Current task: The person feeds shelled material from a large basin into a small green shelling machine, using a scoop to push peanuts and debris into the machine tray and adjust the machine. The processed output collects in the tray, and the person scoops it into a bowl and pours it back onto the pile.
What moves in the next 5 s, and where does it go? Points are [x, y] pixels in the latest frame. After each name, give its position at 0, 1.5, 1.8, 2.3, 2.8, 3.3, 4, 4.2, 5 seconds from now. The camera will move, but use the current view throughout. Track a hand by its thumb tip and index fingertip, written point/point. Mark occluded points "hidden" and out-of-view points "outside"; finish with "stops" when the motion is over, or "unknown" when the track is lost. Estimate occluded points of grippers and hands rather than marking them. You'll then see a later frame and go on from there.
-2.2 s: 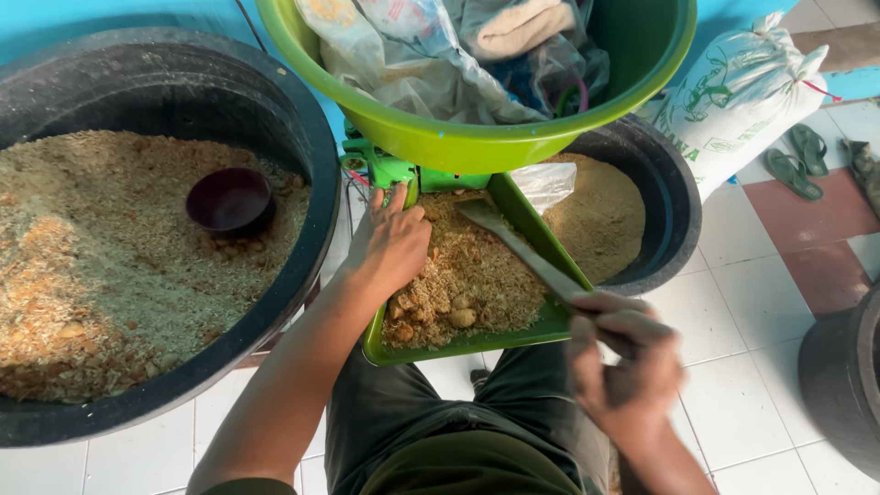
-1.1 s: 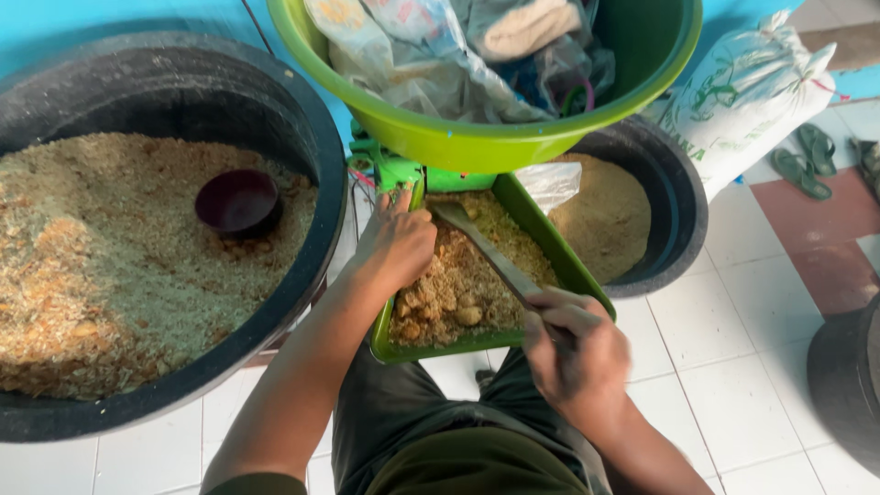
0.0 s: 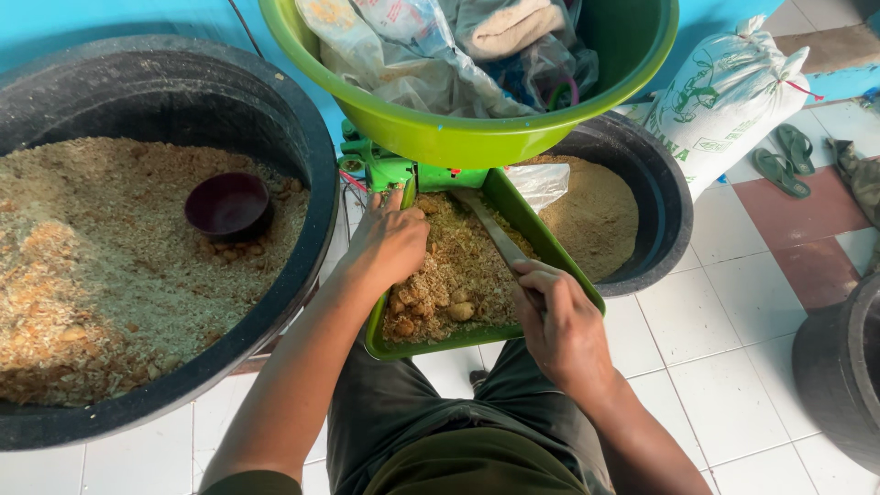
wooden spatula: [503, 242] [579, 268] [557, 258] [559, 257] [520, 258] [526, 256] [482, 246] [500, 237] [533, 232]
left hand: [404, 240]/[412, 242] [437, 236]/[451, 234] [440, 248]/[451, 238] [442, 282]/[442, 270] [424, 281]/[426, 268] [384, 263]/[385, 257] [409, 262]/[414, 251] [416, 258]/[422, 241] [428, 248]/[443, 231]
right hand: [517, 294]/[531, 285] [640, 313]/[672, 304] [597, 302]/[621, 294] [583, 319]/[605, 310] [545, 330]/[574, 324] [601, 344]/[649, 337] [492, 297]/[504, 289] [515, 284]/[525, 272] [562, 287]/[578, 276]

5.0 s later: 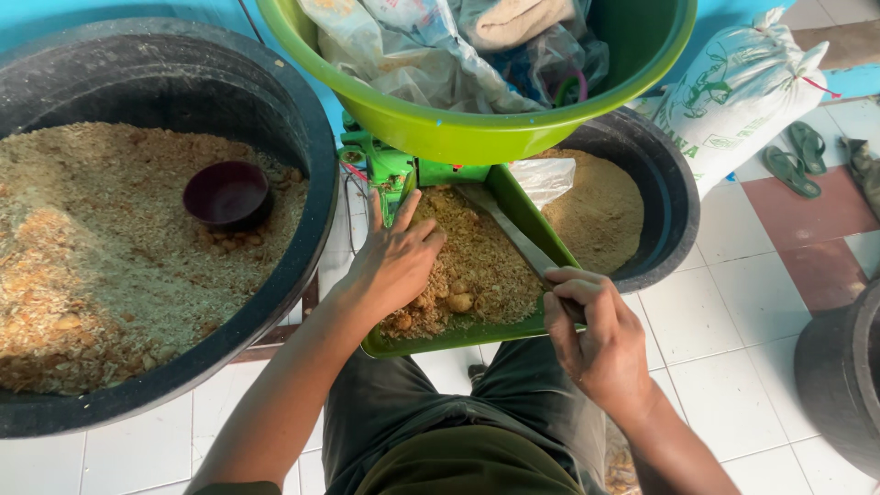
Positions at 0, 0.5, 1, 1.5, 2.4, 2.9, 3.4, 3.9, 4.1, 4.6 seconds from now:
wooden spatula: [524, 245] [512, 260] [500, 260] [511, 267] [478, 277] [514, 264] [479, 278] [479, 249] [524, 272] [557, 281]
left hand: [421, 254]/[436, 238] [418, 266]/[429, 257] [412, 255]/[414, 253] [412, 256]/[414, 251] [413, 259]/[410, 257] [412, 258]/[416, 251] [412, 250]/[414, 252] [411, 257]/[416, 254] [411, 261]/[421, 251] [414, 259]/[423, 249]
right hand: [553, 302]/[568, 292] [529, 316]/[540, 306] [527, 326]/[541, 318] [544, 325]/[562, 314] [496, 346]/[512, 335] [551, 323]/[570, 315] [506, 333]/[526, 321] [486, 300]/[496, 288] [570, 346]/[591, 332] [606, 331]/[634, 327]

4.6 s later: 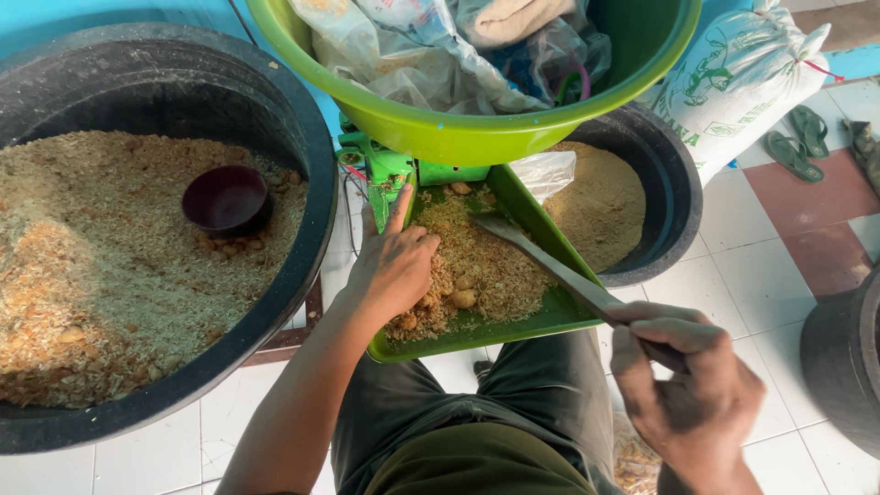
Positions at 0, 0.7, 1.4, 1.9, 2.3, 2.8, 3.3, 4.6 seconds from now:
wooden spatula: [567, 276] [522, 241] [483, 268] [477, 256] [582, 284] [485, 260] [498, 253] [482, 264]
left hand: [419, 256]/[429, 246] [417, 255]/[427, 246] [415, 270]/[426, 254] [417, 269]/[432, 250] [432, 264]/[423, 261] [431, 267]/[422, 264] [431, 269]/[425, 261] [430, 283]/[416, 278]
right hand: [618, 326]/[646, 321] [552, 295]/[566, 283] [508, 331]/[530, 322] [488, 314]/[503, 307] [655, 322]/[691, 306] [506, 323]/[525, 312] [530, 315]/[543, 305] [496, 315]/[515, 305]

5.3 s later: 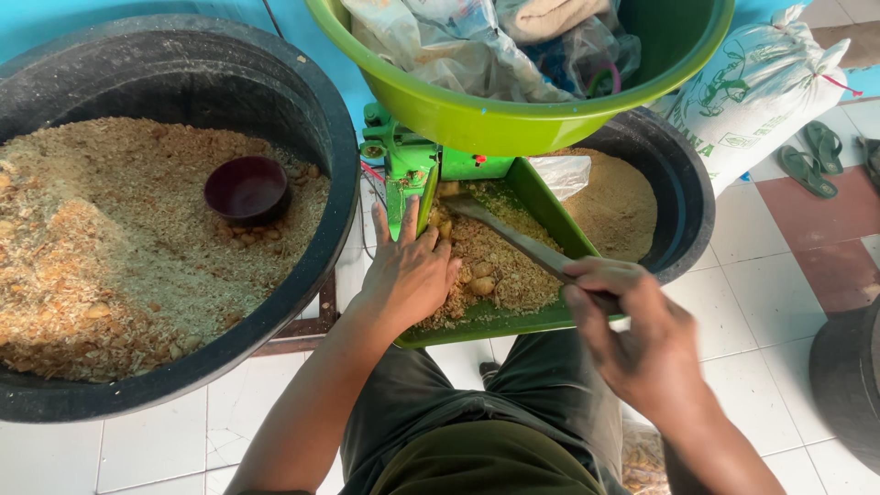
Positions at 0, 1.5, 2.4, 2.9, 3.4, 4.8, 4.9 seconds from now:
wooden spatula: [529, 249] [548, 244] [530, 246] [516, 233] [518, 265] [553, 277] [528, 268]
left hand: [457, 262]/[440, 243] [420, 282]/[426, 279] [436, 247]/[433, 244] [432, 251]/[434, 235] [436, 255]/[433, 254] [434, 247]/[436, 242] [432, 253]/[432, 248]
right hand: [575, 292]/[597, 282] [577, 293]/[592, 285] [559, 287]/[581, 275] [532, 285]/[548, 275] [554, 312]/[578, 307] [607, 321]/[645, 313] [574, 328]/[595, 311]

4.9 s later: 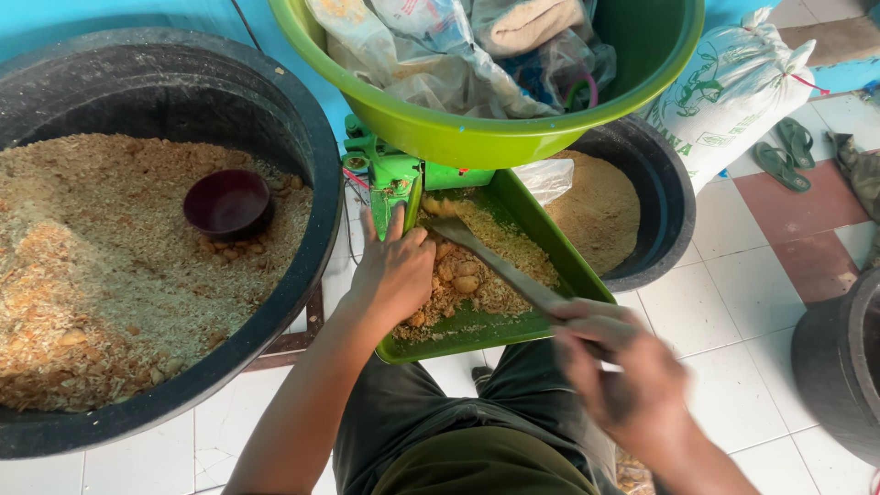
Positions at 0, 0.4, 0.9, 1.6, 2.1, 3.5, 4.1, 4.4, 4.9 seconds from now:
wooden spatula: [514, 278] [486, 276] [487, 269] [722, 339] [602, 299] [593, 293] [619, 310] [605, 295] [552, 254]
left hand: [420, 262]/[420, 257] [422, 271]/[423, 264] [420, 273]/[426, 258] [509, 317]/[526, 323] [458, 289]/[458, 287] [456, 196]/[448, 193] [457, 199]/[450, 200] [426, 204]/[430, 197] [172, 421]/[177, 433]
right hand: [562, 336]/[582, 318] [507, 338]/[530, 333] [501, 327]/[521, 317] [777, 373]/[815, 355] [648, 332]/[685, 326] [647, 337]/[680, 343] [675, 352]/[710, 359] [654, 334]/[694, 339] [578, 296]/[601, 292]

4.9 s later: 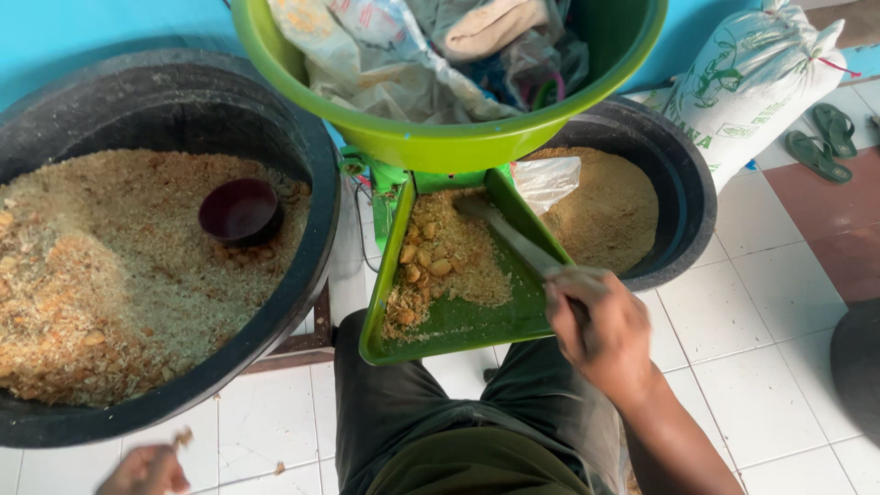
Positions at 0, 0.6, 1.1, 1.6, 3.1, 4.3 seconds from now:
wooden spatula: [527, 250] [490, 242] [551, 285] [505, 251] [503, 254] [477, 273]
left hand: [183, 415]/[189, 427] [233, 457]/[223, 458] [362, 325]/[357, 308] [422, 290]/[425, 264] [423, 283]/[434, 262] [417, 282]/[418, 257]
right hand: [554, 292]/[575, 288] [515, 294]/[526, 283] [603, 341]/[621, 332] [521, 298]/[529, 277] [535, 306]/[533, 283] [501, 322]/[502, 296]

